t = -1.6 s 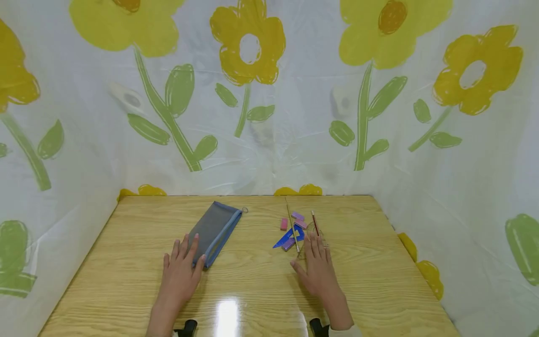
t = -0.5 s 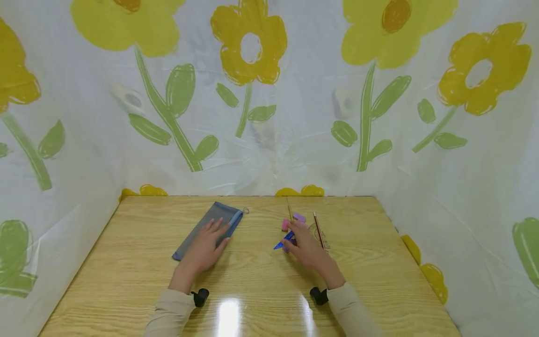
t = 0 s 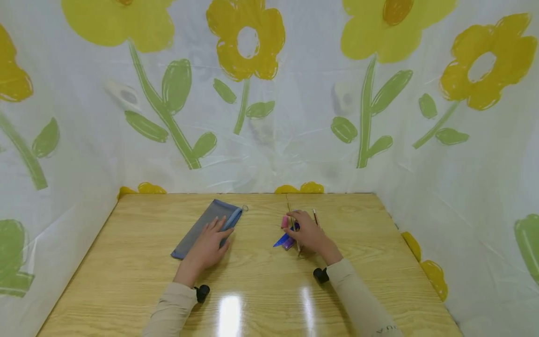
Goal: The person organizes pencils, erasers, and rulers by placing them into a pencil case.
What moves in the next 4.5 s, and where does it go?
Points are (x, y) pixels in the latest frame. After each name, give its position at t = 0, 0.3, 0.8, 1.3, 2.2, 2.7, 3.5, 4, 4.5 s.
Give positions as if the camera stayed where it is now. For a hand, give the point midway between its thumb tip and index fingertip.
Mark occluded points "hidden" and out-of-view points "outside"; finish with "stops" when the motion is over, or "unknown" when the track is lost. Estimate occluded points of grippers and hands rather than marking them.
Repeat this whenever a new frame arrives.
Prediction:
blue mesh pencil case: (209, 227) (209, 227) (208, 227) (209, 226) (210, 227) (214, 228) (224, 233) stops
pink eraser: (285, 222) (285, 222) (284, 222) (284, 222) (284, 222) (284, 223) (281, 223) (275, 221) (266, 219)
left hand: (229, 237) (227, 238) (225, 234) (223, 231) (220, 226) (219, 224) (220, 218) stops
right hand: (283, 223) (283, 222) (282, 223) (283, 224) (281, 226) (281, 227) (279, 227) (272, 225) (264, 223)

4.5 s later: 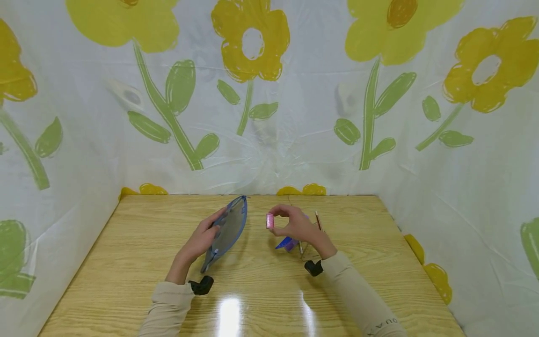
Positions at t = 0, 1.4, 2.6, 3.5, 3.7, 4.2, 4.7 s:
pink eraser: (269, 221) (248, 213) hidden (222, 232) stops
right hand: (267, 225) (246, 216) (237, 215) (244, 213) (250, 216) (263, 227) (278, 239)

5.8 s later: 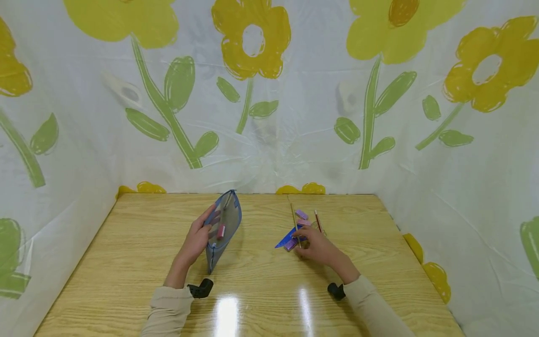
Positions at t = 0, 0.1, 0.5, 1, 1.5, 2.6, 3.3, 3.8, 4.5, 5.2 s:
purple eraser: (291, 245) (290, 245) (290, 245) (289, 243) (288, 242) (282, 236) (274, 230) (265, 226) (256, 224) (249, 219)
right hand: (293, 244) (293, 244) (291, 245) (289, 247) (287, 247) (280, 240) (273, 234) (264, 230) (254, 228) (246, 223)

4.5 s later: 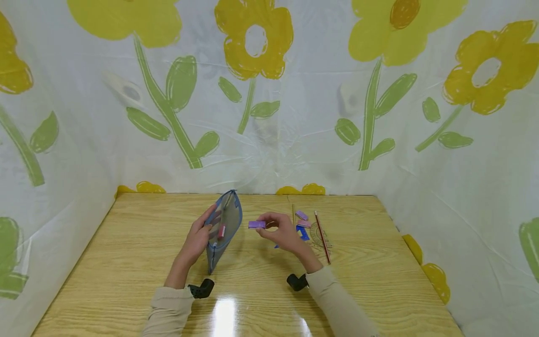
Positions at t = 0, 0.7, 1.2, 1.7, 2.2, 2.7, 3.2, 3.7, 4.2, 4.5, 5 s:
purple eraser: (257, 225) (250, 219) (246, 214) (242, 208) (239, 206) (226, 224) stops
right hand: (255, 228) (247, 223) (243, 218) (239, 212) (238, 211) (239, 209) (247, 214) (257, 221) (271, 229) (283, 229) (294, 225)

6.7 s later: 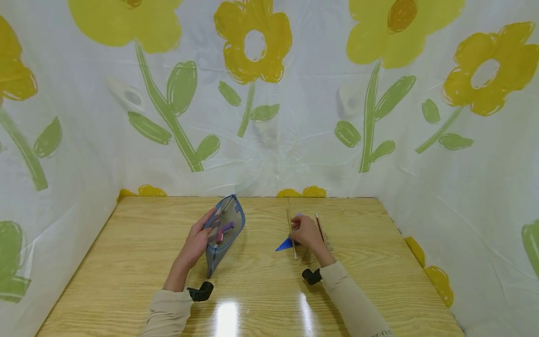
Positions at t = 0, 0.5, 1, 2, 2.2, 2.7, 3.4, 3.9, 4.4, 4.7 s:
yellow pencil: (291, 233) (289, 233) (290, 233) (290, 231) (289, 231) (286, 232) (278, 230) (273, 222) (266, 219) (262, 213)
right hand: (289, 230) (285, 229) (285, 227) (288, 224) (287, 224) (283, 223) (276, 222) (271, 218) (263, 214) (259, 210)

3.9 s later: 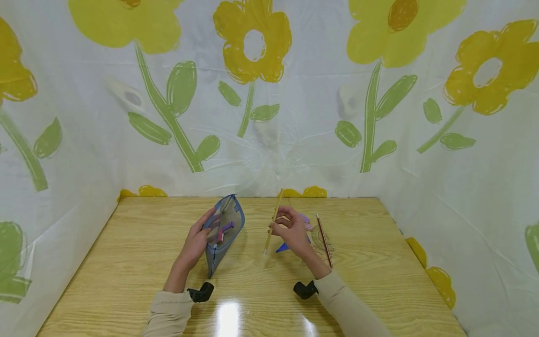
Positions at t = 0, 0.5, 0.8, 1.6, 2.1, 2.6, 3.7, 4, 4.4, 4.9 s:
yellow pencil: (273, 223) (266, 219) (261, 214) (247, 206) (237, 210) (228, 213) (223, 217) (221, 218) (220, 220) (218, 224)
right hand: (271, 219) (263, 215) (259, 210) (245, 203) (236, 207) (225, 209) (219, 212) stops

